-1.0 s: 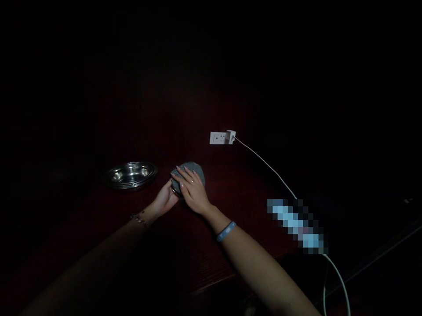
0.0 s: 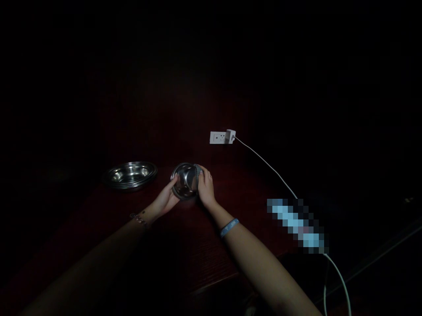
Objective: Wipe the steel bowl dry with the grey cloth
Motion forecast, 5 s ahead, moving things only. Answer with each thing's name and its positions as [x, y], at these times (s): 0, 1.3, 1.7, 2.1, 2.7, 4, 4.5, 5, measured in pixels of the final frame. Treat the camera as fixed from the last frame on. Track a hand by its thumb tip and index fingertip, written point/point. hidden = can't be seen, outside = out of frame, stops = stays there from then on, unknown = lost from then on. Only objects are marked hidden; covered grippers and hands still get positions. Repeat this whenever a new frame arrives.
left hand: [179, 176]/[187, 172] [172, 173]/[180, 169] [171, 173]/[179, 169] [171, 173]/[177, 170] stops
right hand: [201, 171]/[196, 165] [194, 172]/[195, 169] [192, 173]/[195, 169] [192, 174]/[193, 168] [191, 178]/[193, 168] stops

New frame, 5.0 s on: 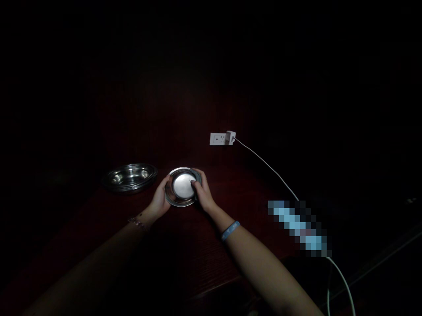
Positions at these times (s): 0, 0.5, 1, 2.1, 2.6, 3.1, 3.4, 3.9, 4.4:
grey cloth: [198, 178] [197, 179] [197, 178] [194, 177] [194, 177] [195, 180] [197, 179] [189, 179] [187, 180]
left hand: [171, 176]/[176, 174] [171, 176]/[176, 174] [170, 176]/[175, 173] [167, 175]/[173, 172] [168, 175]/[173, 172] [167, 174]/[174, 171] [173, 174]/[179, 173] [187, 188]/[186, 187] [185, 195]/[186, 191]

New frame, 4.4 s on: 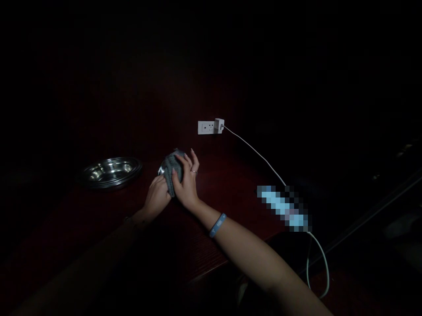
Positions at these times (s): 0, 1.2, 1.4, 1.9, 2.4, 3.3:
small steel bowl: [169, 172] [175, 165] [171, 167] stops
grey cloth: [173, 171] [189, 173] [186, 173] stops
left hand: [174, 187]/[174, 183] [171, 172]/[154, 161] [176, 177]/[176, 170] [174, 178]/[176, 174] [173, 177]/[175, 173] [172, 178]/[173, 172]
right hand: [174, 170]/[176, 154] [186, 168]/[185, 165] [183, 167]/[183, 165] [183, 169]/[183, 166] stops

